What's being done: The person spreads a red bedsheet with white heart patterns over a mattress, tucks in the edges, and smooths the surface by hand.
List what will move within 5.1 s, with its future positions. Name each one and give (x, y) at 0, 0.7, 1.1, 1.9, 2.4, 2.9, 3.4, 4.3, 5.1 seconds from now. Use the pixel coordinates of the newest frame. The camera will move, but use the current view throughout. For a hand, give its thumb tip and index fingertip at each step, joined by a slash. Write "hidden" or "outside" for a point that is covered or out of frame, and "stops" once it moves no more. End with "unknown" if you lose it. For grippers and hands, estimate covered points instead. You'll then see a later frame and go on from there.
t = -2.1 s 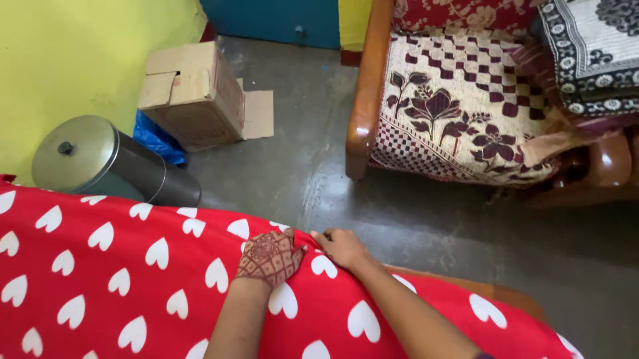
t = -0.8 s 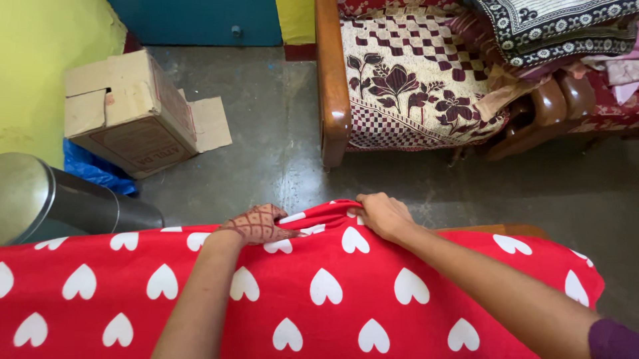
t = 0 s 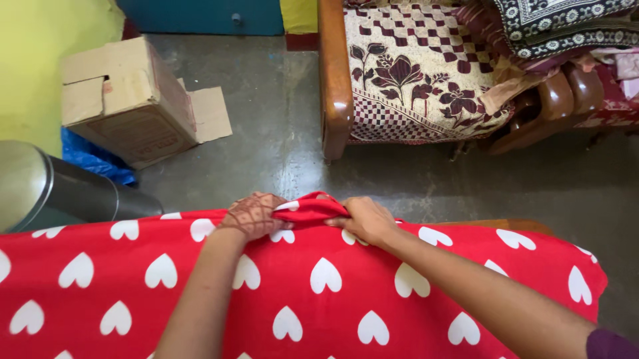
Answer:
red bedsheet with white hearts: (300, 289) (306, 312) (303, 319) (319, 319) (324, 317) (353, 319) (379, 309) (331, 317) outside
left hand: (291, 226)/(287, 205) (293, 240)/(302, 226) (328, 270)/(312, 234) (337, 247)/(331, 243) (340, 237)/(331, 214) (401, 243)/(378, 247) (404, 237)/(390, 226) (356, 241)/(338, 225) (122, 309)/(94, 298)
right hand: (327, 225)/(333, 217) (347, 264)/(345, 235) (340, 262)/(351, 242) (354, 251)/(360, 250) (370, 250)/(375, 245) (434, 251)/(426, 238) (449, 250)/(441, 246) (485, 236)/(474, 221) (254, 309)/(246, 289)

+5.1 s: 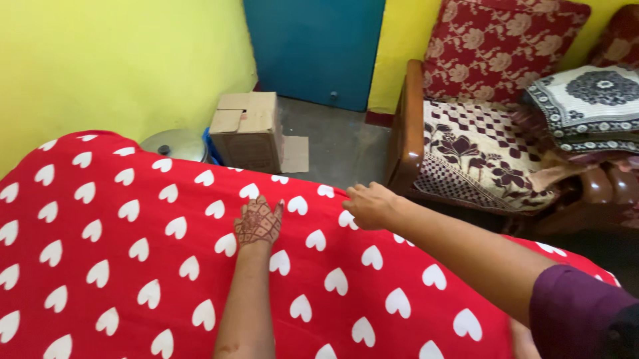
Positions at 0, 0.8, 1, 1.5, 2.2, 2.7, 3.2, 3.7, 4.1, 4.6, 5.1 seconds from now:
red bedsheet with white hearts: (200, 264) (164, 265) (169, 260) (177, 251) (187, 252) (217, 243) (237, 244) (238, 242) (233, 247) (220, 249) (186, 269)
left hand: (282, 202)/(262, 197) (248, 223)/(226, 216) (261, 212)/(242, 196) (263, 204)/(246, 189) (322, 205)/(319, 191) (323, 201)/(313, 191) (324, 201)/(306, 205) (327, 187)/(312, 195) (322, 187)/(311, 195) (311, 183)/(295, 179) (159, 245)/(121, 248)
right hand: (359, 219)/(353, 211) (306, 197)/(296, 176) (314, 187)/(315, 166) (306, 178)/(315, 181) (317, 181)/(322, 176) (336, 208)/(342, 193) (334, 227)/(347, 205) (335, 219)/(344, 204) (326, 210)/(337, 204) (326, 212)/(328, 191) (258, 256)/(243, 245)

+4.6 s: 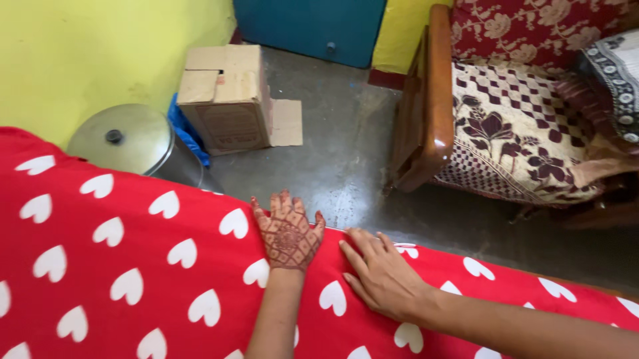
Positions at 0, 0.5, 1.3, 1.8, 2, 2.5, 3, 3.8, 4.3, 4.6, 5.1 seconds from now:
red bedsheet with white hearts: (200, 274) (159, 297) (80, 325) (80, 325) (80, 325) (80, 325) (80, 325) (69, 297) (53, 289) (63, 285) (76, 284)
left hand: (319, 215)/(296, 207) (100, 324)/(41, 332) outside outside outside (35, 276)/outside (70, 233)/(20, 246) (108, 208)/(79, 184) (150, 209)/(153, 185) (145, 206)/(149, 189) (150, 205)/(128, 169)
right hand: (345, 276)/(347, 240) (248, 356)/(224, 331) outside outside outside (27, 287)/(7, 264) (65, 240)/(40, 217) (193, 183)/(203, 179) (168, 198)/(189, 204) (188, 194)/(201, 207) (210, 159)/(225, 173)

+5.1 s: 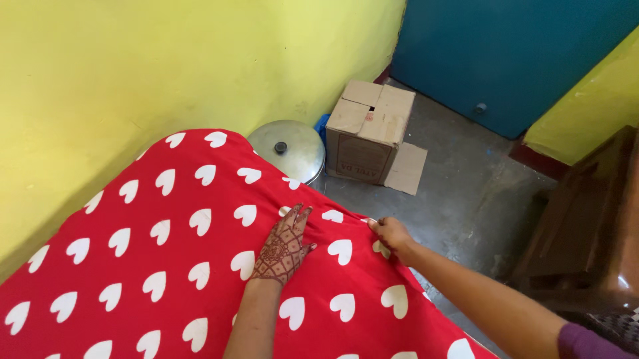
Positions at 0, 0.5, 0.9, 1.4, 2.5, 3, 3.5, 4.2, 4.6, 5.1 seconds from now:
red bedsheet with white hearts: (210, 264) (207, 262) (206, 267) (199, 261) (203, 255) (194, 260) (196, 276) (185, 299) (194, 295) (193, 293)
left hand: (313, 247)/(308, 208) (315, 245)/(313, 208) (332, 257)/(341, 240) (336, 243)/(325, 237) (338, 246)/(323, 240) (312, 222)/(309, 196) (216, 231)/(184, 225) (209, 239)/(177, 234) stops
right hand: (371, 220)/(376, 235) (356, 242)/(358, 235) (362, 243)/(366, 232) (330, 302)/(350, 246) (333, 256)/(332, 280) (344, 275)/(336, 251) (245, 253)/(240, 228) (229, 212)/(235, 180) (242, 213)/(271, 180) (244, 208)/(279, 215)

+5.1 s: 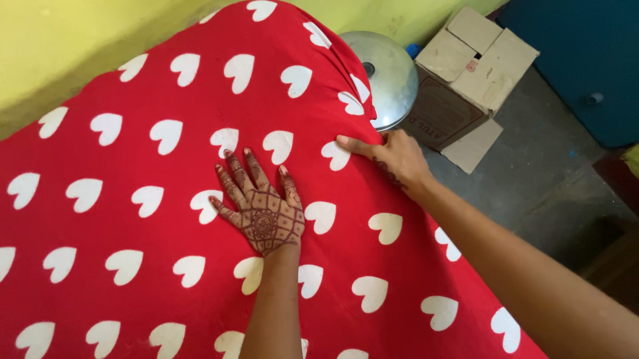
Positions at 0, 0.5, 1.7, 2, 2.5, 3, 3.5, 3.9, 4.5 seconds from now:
red bedsheet with white hearts: (225, 209) (220, 214) (210, 171) (205, 172) (214, 170) (201, 156) (210, 160) (214, 161) (212, 171)
left hand: (283, 169)/(243, 149) (284, 170)/(244, 149) (288, 176)/(256, 142) (288, 174)/(257, 141) (289, 176)/(258, 139) (288, 173)/(256, 142) (289, 174)/(256, 139) (290, 175)/(259, 138) (291, 180)/(258, 150)
right hand: (342, 146)/(378, 167) (353, 163)/(396, 131) (306, 135)/(357, 70) (306, 125)/(346, 80) (324, 96)/(333, 125) (296, 69)/(325, 44) (286, 85)/(328, 62) (321, 71)/(339, 71) (339, 146)/(373, 123)

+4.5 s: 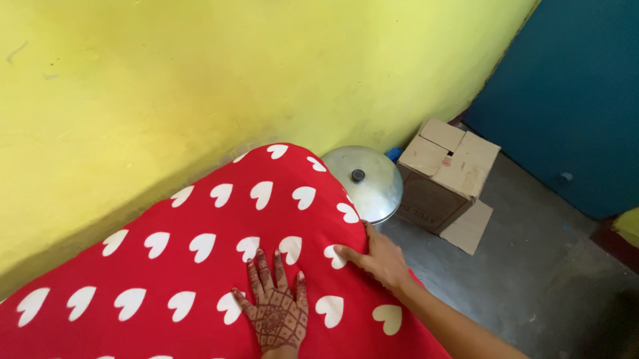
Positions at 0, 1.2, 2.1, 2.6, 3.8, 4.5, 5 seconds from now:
red bedsheet with white hearts: (235, 274) (231, 284) outside outside outside outside outside
left hand: (300, 278)/(273, 253) (306, 281)/(274, 256) outside outside outside outside outside
right hand: (338, 248)/(363, 225) (360, 258)/(360, 225) (285, 312)/(282, 268) outside/(173, 325) outside outside outside

